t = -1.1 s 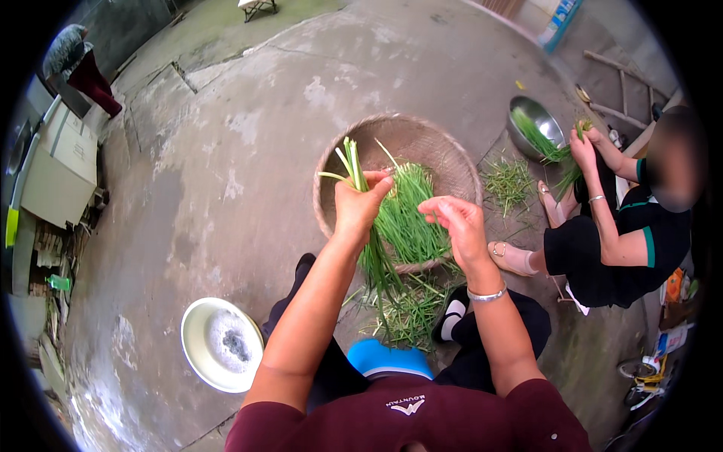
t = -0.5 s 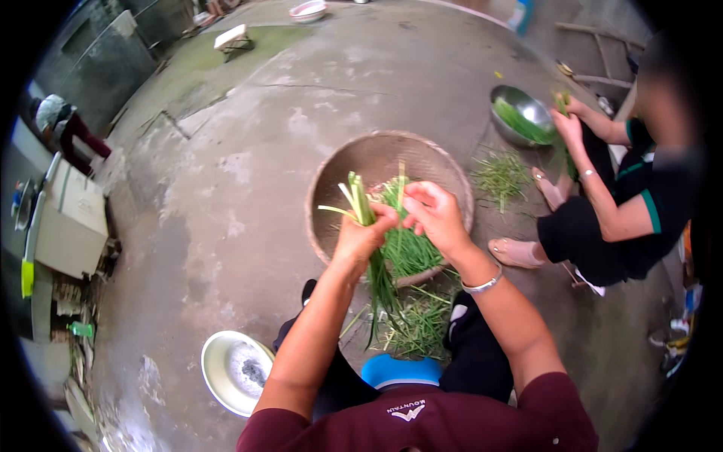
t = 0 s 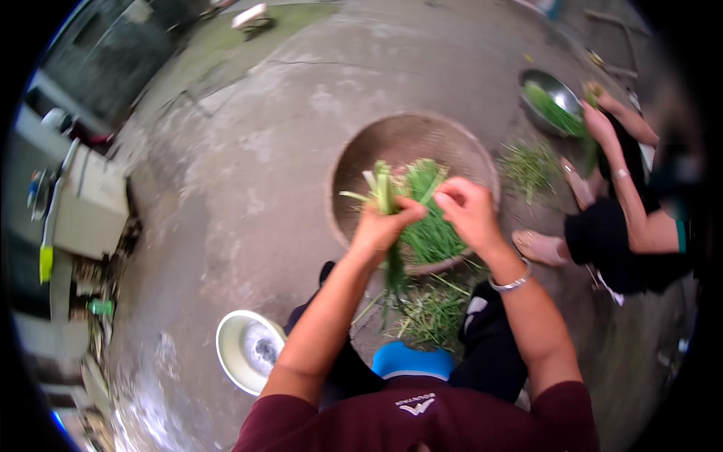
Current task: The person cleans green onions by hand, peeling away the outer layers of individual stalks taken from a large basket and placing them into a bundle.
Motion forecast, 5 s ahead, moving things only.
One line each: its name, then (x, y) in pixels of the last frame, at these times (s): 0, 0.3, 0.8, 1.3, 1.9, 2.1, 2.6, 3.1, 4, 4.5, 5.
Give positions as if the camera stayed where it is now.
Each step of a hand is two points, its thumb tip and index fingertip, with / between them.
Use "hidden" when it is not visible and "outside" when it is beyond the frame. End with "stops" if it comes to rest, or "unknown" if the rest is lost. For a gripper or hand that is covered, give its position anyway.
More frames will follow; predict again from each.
bundle of green onions: (390, 226) (402, 232) (397, 236) (393, 240) (395, 240) (393, 239) (377, 231) (345, 207) (303, 211) (306, 198) (290, 219)
single green onion stalk: (429, 192) (440, 196) (438, 198) (439, 198) (445, 195) (444, 194) (403, 171) (334, 149) hidden hidden hidden
left hand: (424, 211)/(419, 209) (434, 212)/(429, 213) (429, 216)/(424, 217) (425, 218)/(423, 221) (421, 215)/(424, 220) (420, 214)/(422, 218) (393, 192)/(394, 189) (339, 167)/(340, 168) (244, 174)/(257, 178) (225, 196)/(228, 195) (221, 187)/(237, 185)
right hand: (442, 196)/(442, 197) (452, 192)/(455, 193) (468, 177)/(470, 178) (478, 170)/(479, 173) (488, 169)/(490, 173) (493, 169)/(493, 173) (457, 215)/(458, 220) (431, 313)/(432, 312) (427, 285)/(430, 284) (467, 202)/(462, 204) (459, 199)/(456, 197)

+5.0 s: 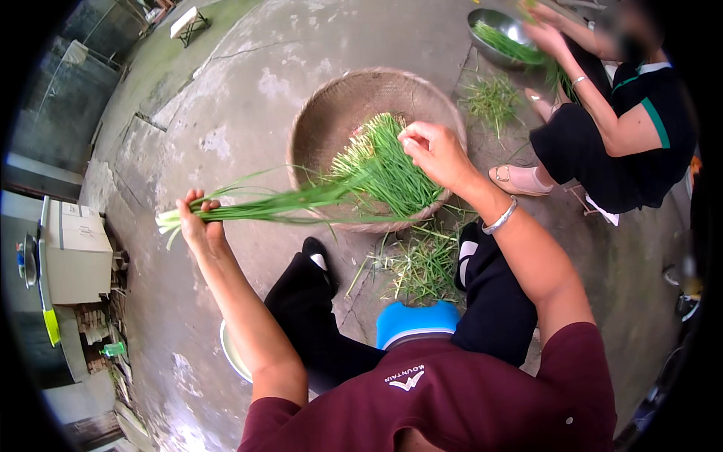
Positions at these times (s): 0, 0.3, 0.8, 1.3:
left hand: (179, 200)/(193, 194) (217, 174)/(236, 173) (236, 170)/(257, 172) (236, 172)/(259, 176)
right hand: (408, 144)/(405, 143) (412, 191)/(413, 189) (379, 206)/(377, 205) (376, 206)/(377, 200)

